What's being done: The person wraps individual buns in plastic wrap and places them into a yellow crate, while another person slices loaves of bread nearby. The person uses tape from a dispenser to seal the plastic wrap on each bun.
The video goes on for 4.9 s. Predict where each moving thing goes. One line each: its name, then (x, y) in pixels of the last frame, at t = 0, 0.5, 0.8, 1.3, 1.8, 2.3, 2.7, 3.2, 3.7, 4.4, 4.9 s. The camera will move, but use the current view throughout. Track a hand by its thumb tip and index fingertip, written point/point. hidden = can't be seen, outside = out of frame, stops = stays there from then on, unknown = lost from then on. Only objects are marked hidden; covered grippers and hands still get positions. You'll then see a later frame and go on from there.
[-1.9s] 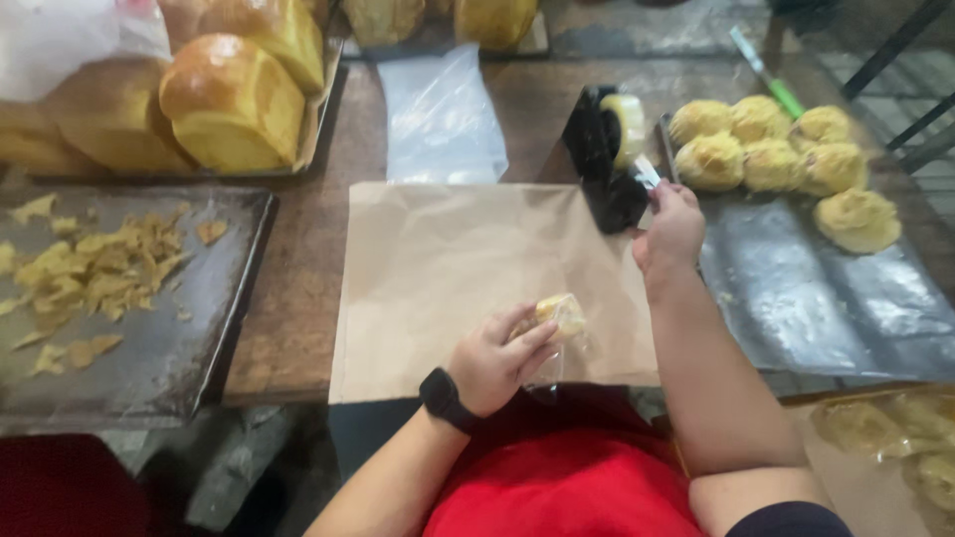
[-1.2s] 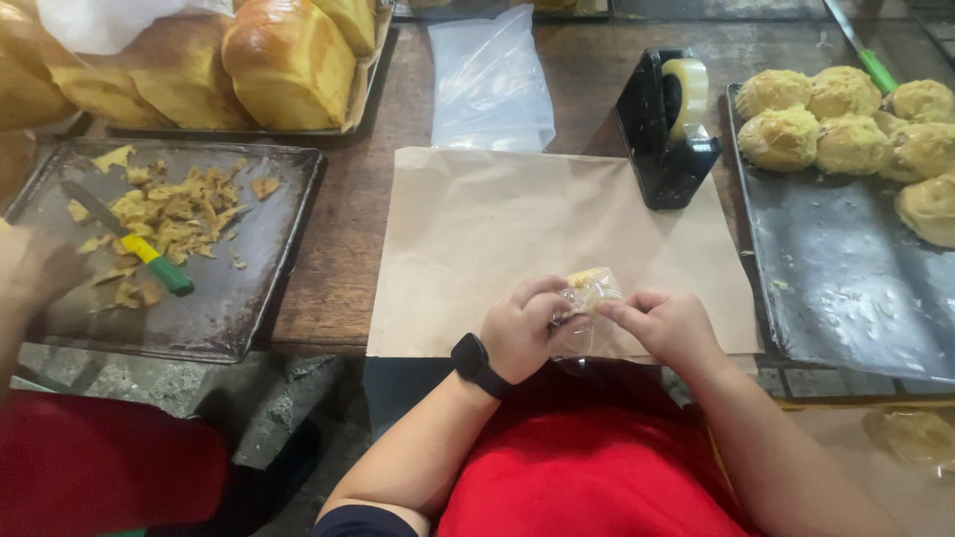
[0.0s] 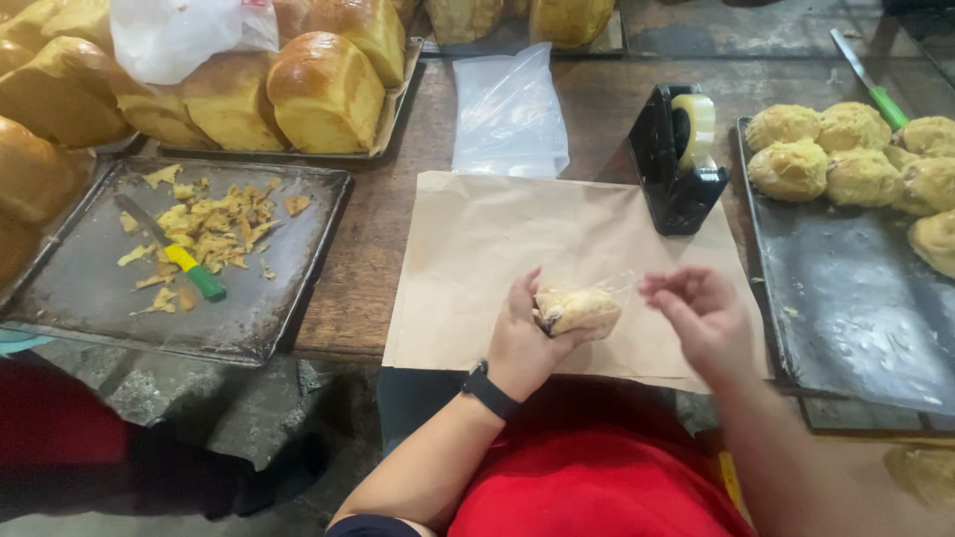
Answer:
plastic-wrapped bun: (577, 312) (594, 304) (595, 319) (601, 322) (601, 312) (589, 315) (594, 327) (594, 320) (597, 307) (595, 294) (621, 359)
left hand: (589, 335)/(543, 274) (580, 332)/(558, 293) (587, 342)/(560, 306) (592, 338)/(563, 308) (589, 339)/(584, 306) (590, 328)/(577, 295) (590, 309)/(591, 292) (583, 345)/(590, 312) (580, 331)/(578, 304) (582, 319)/(576, 296) (611, 334)/(616, 331)
right hand: (659, 301)/(662, 283) (612, 324)/(620, 286) (643, 300)/(641, 251) (628, 333)/(629, 294) (630, 341)/(638, 309) (615, 324)/(614, 301) (618, 307)/(611, 301) (645, 302)/(631, 297) (720, 154)/(718, 152) (608, 299)/(615, 311) (662, 363)/(641, 348)

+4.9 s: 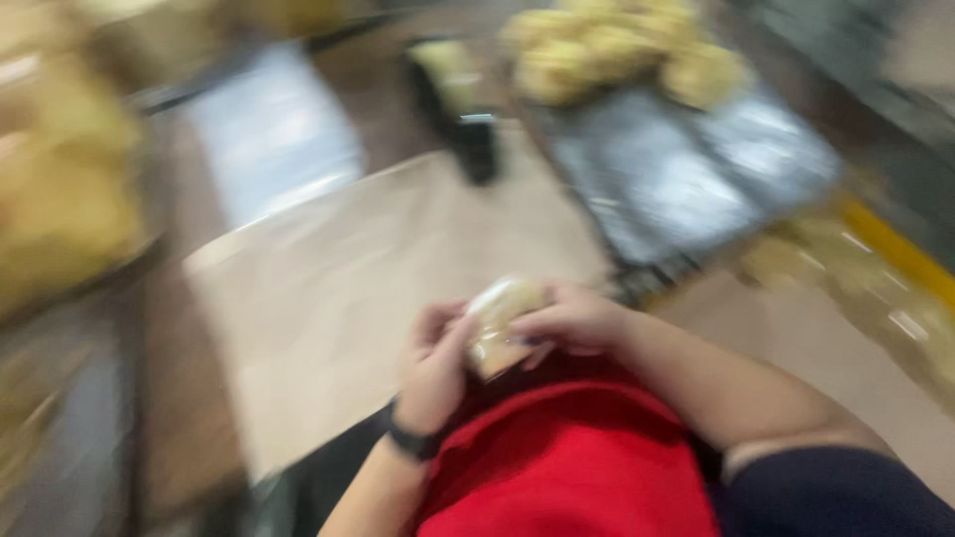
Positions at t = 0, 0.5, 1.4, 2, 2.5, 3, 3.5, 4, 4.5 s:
plastic-wrapped bun: (501, 324) (795, 280) hidden hidden hidden hidden hidden hidden hidden
round yellow crumb-topped bun: (701, 75) (701, 75) (701, 75) (701, 75) (701, 75) (707, 89) (662, 95) (372, 288) (389, 290)
clear plastic wrap sheet with white print: hidden hidden hidden hidden (370, 276) (384, 281) (384, 281) (365, 305) (406, 277)
left hand: (466, 322)/(471, 315) (434, 322)/(426, 296) (345, 349)/(319, 323) (345, 345)/(317, 317) (413, 367)/(410, 333) (432, 370)/(430, 353) (421, 387)/(421, 371) (415, 419)/(413, 414) (357, 264)/(349, 265)
right hand: (524, 324)/(504, 316) (805, 343)/(827, 322) (333, 199)/(319, 193) (315, 159)/(322, 160) (473, 331)/(468, 322) (711, 80)/(709, 86) (709, 90)/(666, 70) (413, 311)/(385, 281) (399, 244)/(406, 248)

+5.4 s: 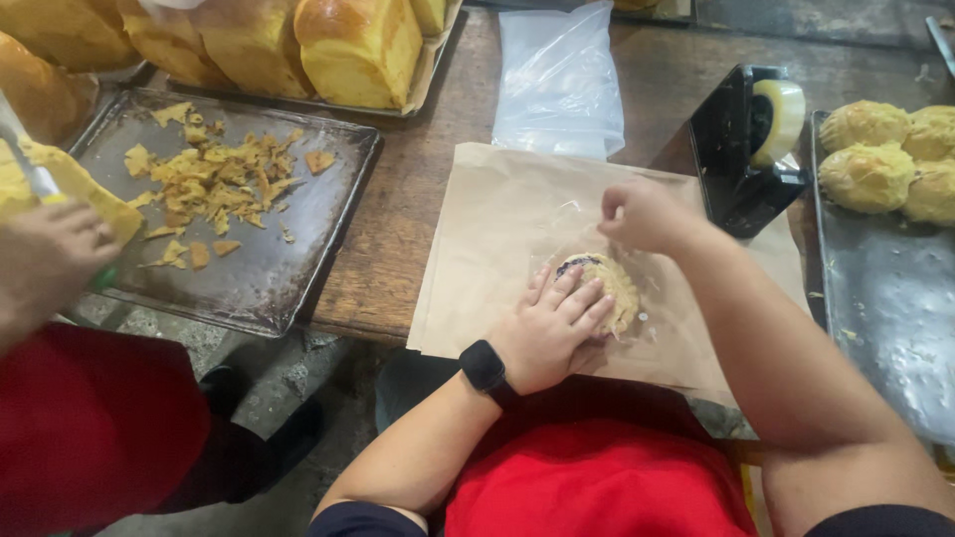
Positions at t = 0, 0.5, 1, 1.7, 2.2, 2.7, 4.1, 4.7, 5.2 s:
round yellow crumb-topped bun: (600, 294) (608, 307) (609, 289) (611, 289) (610, 292) (623, 297) (630, 349) (639, 319) (644, 316)
clear plastic wrap sheet with white print: (597, 283) (607, 303) (615, 285) (616, 287) (610, 292) (619, 316) (621, 359) (633, 337) (642, 334)
left hand: (601, 348)/(608, 298) (586, 309)/(605, 259) (587, 328)/(597, 303) (582, 335)/(598, 308) (588, 277)/(577, 242) (587, 343)/(612, 289) (622, 329)/(641, 319) (624, 341)/(639, 324) (623, 350)/(642, 324)
right hand: (600, 230)/(606, 221) (625, 318)/(617, 262) (804, 182)/(812, 175) (678, 253)/(670, 260) (644, 331)/(655, 329) (643, 330)/(657, 292) (654, 333)/(650, 316) (830, 177)/(861, 156) (785, 211)/(766, 216)

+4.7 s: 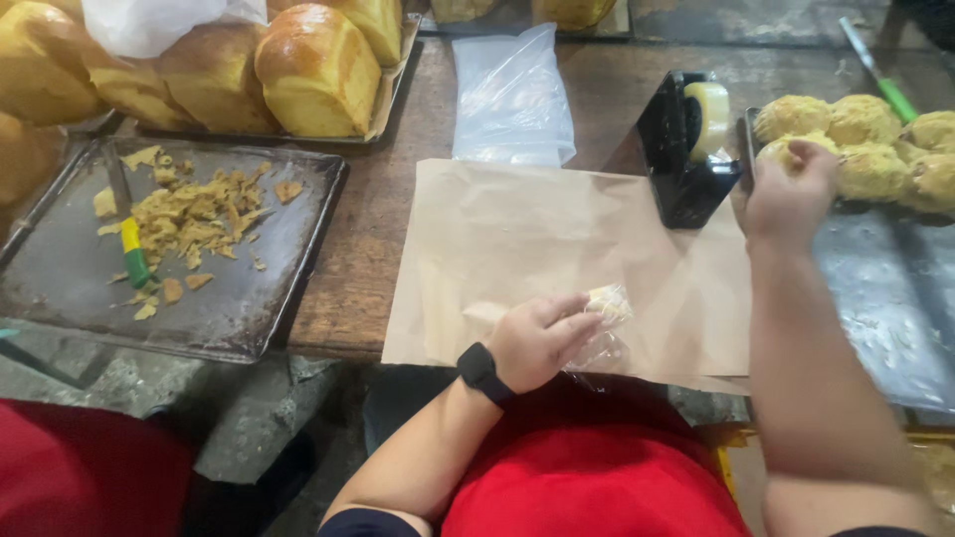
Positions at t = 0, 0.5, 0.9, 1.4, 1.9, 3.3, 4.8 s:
left hand: (588, 332)/(598, 314) (587, 341)/(601, 314) (593, 340)/(609, 314) (597, 344)/(592, 327) (561, 314)/(553, 306) (573, 335)/(560, 276) (579, 347)/(590, 306)
right hand: (764, 161)/(789, 140) (732, 197)/(716, 203) (622, 303)/(626, 322) (616, 336)/(617, 336) (591, 351)/(595, 302) (629, 307)/(608, 272) (668, 321)/(673, 290)

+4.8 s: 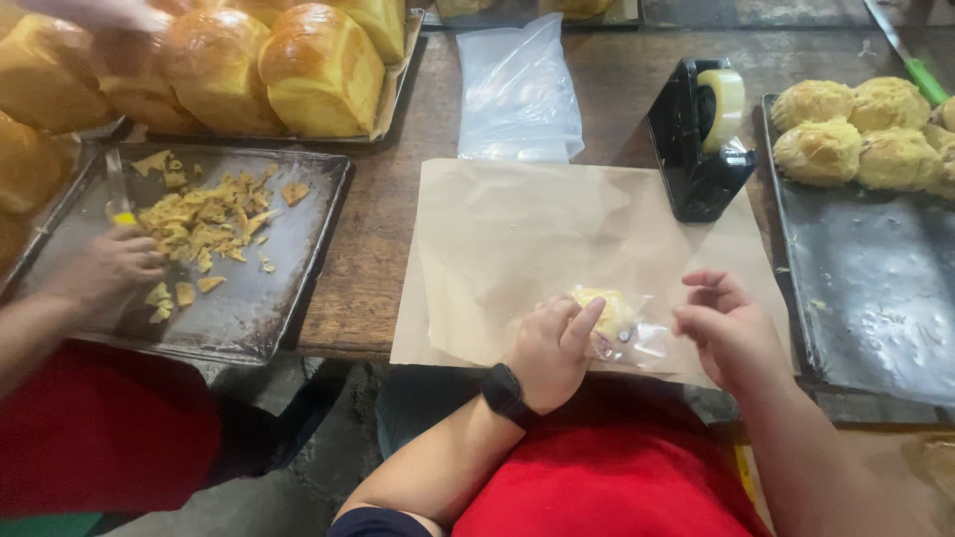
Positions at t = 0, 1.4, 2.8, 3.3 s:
round yellow crumb-topped bun: (603, 321) (599, 310) (607, 301) (604, 296)
clear plastic wrap sheet with white print: (616, 327) (600, 308) (610, 301) (608, 296)
right hand: (682, 313)/(687, 280) (616, 331)/(606, 303) (741, 125)/(739, 129) (662, 261)/(666, 285)

